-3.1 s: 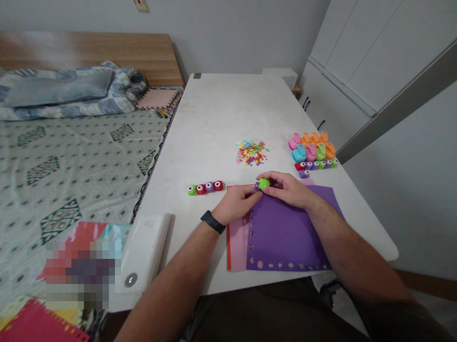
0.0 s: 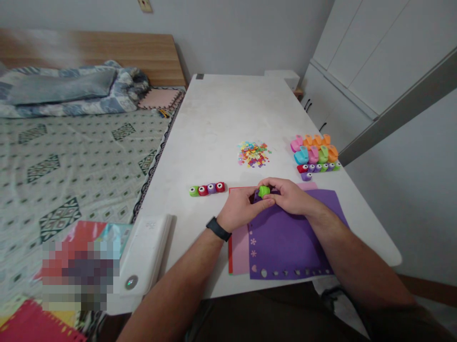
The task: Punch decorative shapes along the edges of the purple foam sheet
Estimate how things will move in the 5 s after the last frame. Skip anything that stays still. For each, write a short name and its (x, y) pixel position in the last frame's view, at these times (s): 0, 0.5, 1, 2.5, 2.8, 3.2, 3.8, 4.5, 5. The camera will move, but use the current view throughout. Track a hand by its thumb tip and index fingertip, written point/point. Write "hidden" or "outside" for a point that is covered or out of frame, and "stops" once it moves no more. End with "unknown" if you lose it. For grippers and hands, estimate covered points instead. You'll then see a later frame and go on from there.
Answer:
purple foam sheet: (296, 232) (296, 232) (294, 231) (291, 231) (292, 230) (292, 230) (291, 231) (300, 236) (303, 241)
small green craft punch: (264, 192) (264, 191) (267, 182) (267, 164) (262, 162) (261, 163) (270, 161) (320, 168) (317, 179)
left hand: (274, 200)/(266, 203) (274, 200)/(266, 201) (264, 195)/(258, 206) (262, 196)/(252, 207) (262, 196)/(253, 207) (261, 196)/(253, 207) (261, 197)/(253, 207) (262, 201)/(255, 209) (263, 202)/(254, 209)
right hand: (267, 198)/(258, 193) (265, 196)/(258, 190) (267, 188)/(263, 179) (270, 160)/(268, 163) (264, 157)/(265, 161) (263, 158)/(263, 162) (272, 158)/(272, 158) (322, 168)/(321, 163) (316, 179)/(318, 173)

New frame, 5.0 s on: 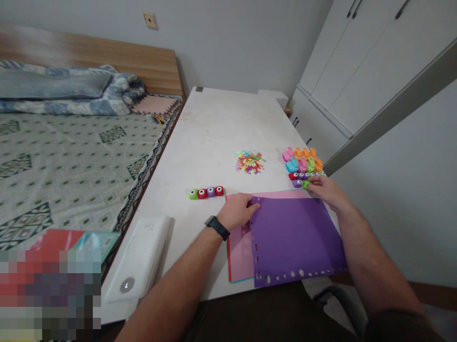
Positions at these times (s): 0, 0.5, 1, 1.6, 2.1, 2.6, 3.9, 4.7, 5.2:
purple foam sheet: (296, 238) (295, 238) (294, 237) (292, 239) hidden hidden (287, 234) stops
small green craft punch: (193, 194) (193, 194) (193, 194) (193, 194) (192, 194) (192, 180) (265, 188) (263, 195) (264, 194)
right hand: (305, 186)/(306, 181) (306, 184)/(306, 180) (308, 180)/(311, 177) (237, 183)/(234, 176) (193, 195)/(194, 191) (194, 180)/(196, 177) (267, 197)/(261, 185) (266, 203)/(257, 191) (265, 202)/(258, 193)

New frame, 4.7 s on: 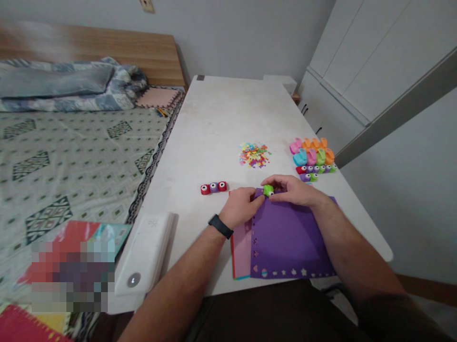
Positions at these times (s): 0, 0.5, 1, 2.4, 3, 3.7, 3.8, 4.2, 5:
small green craft punch: (268, 191) (269, 190) (269, 190) (268, 192) (268, 193) (269, 191) (269, 191) (270, 177) (267, 166)
left hand: (264, 196)/(255, 206) (265, 196)/(256, 207) (265, 197)/(257, 206) (275, 200)/(264, 203) (274, 200)/(261, 201) (275, 200)/(263, 199) (274, 201)/(264, 198) (265, 198)/(258, 205) (264, 198)/(257, 204)
right hand: (271, 200)/(262, 187) (270, 199)/(262, 189) (270, 199)/(264, 190) (270, 200)/(263, 193) (269, 202)/(263, 194) (270, 199)/(264, 192) (270, 199)/(264, 191) (272, 178)/(267, 174) (269, 163)/(267, 165)

